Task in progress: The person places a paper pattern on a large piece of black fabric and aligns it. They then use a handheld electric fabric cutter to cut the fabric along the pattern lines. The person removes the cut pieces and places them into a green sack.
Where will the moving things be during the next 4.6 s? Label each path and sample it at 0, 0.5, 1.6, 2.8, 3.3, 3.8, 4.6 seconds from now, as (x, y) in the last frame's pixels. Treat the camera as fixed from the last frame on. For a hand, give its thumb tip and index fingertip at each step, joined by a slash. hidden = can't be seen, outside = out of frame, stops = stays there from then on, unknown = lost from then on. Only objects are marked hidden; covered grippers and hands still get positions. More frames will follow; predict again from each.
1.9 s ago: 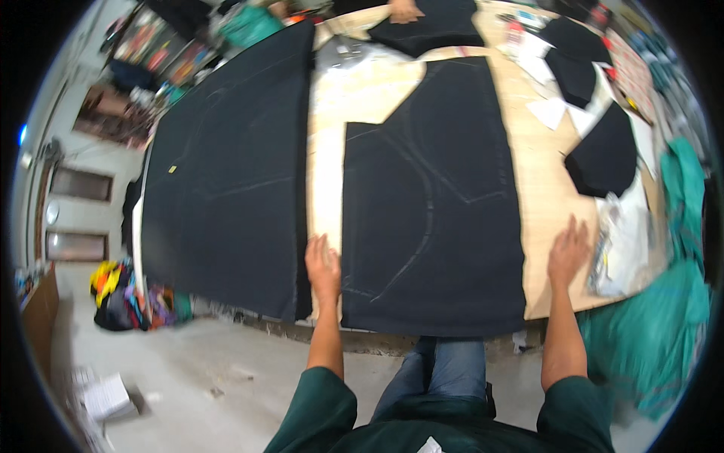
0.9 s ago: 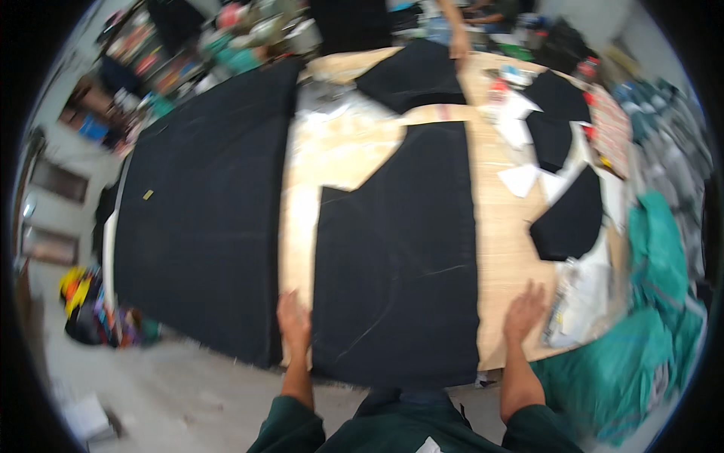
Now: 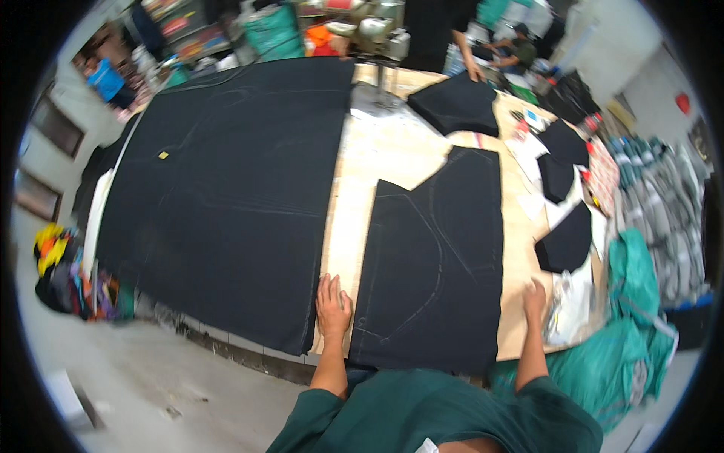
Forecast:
left hand: (342, 293)/(336, 277) (343, 300)/(336, 282) (357, 188)/(352, 177) stops
right hand: (527, 287)/(531, 278) (446, 238)/(462, 226) (514, 240)/(517, 234) (514, 239)/(524, 231) (516, 239)/(526, 231) unknown

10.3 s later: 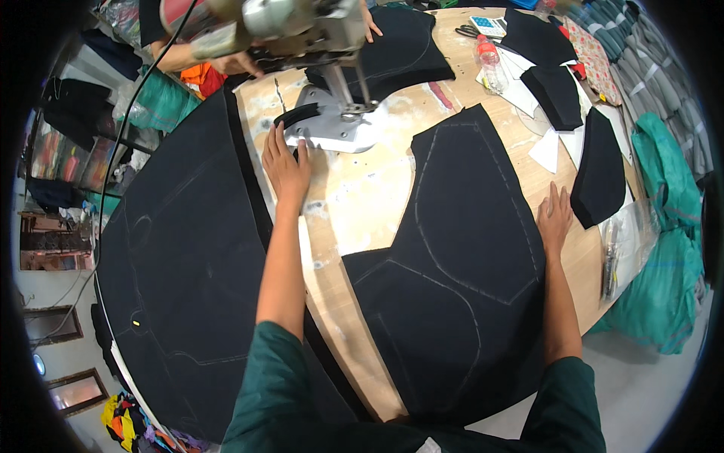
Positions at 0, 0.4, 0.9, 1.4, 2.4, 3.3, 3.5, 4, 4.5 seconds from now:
thin tapered black fabric strip: (296, 154) (293, 189) (307, 204) (318, 222) stops
curled black fabric scrap: (294, 116) (270, 129) (296, 204) (284, 224) stops
left hand: (299, 142)/(278, 125) (266, 124)/(259, 121) (293, 205)/(291, 194) (293, 144)/(291, 140) (310, 111)/(302, 97) (312, 113)/(304, 102) stops

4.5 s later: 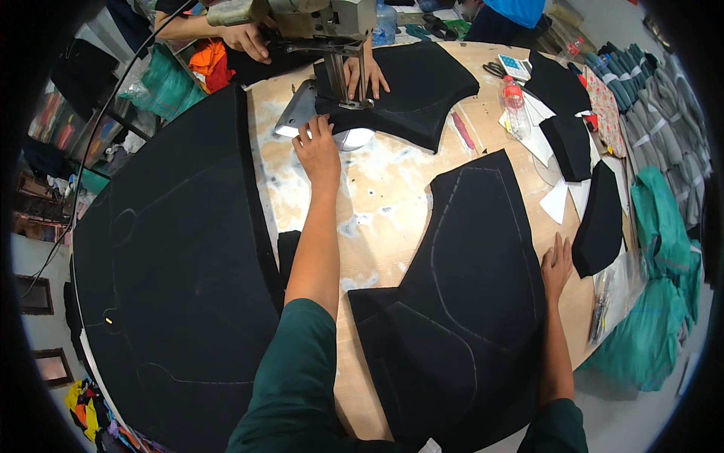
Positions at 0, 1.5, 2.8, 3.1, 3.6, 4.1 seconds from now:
left hand: (330, 125)/(323, 118) (308, 117)/(304, 100) (299, 122)/(310, 100) (291, 122)/(301, 98) (211, 80)/(218, 78) (256, 198)/(269, 202)

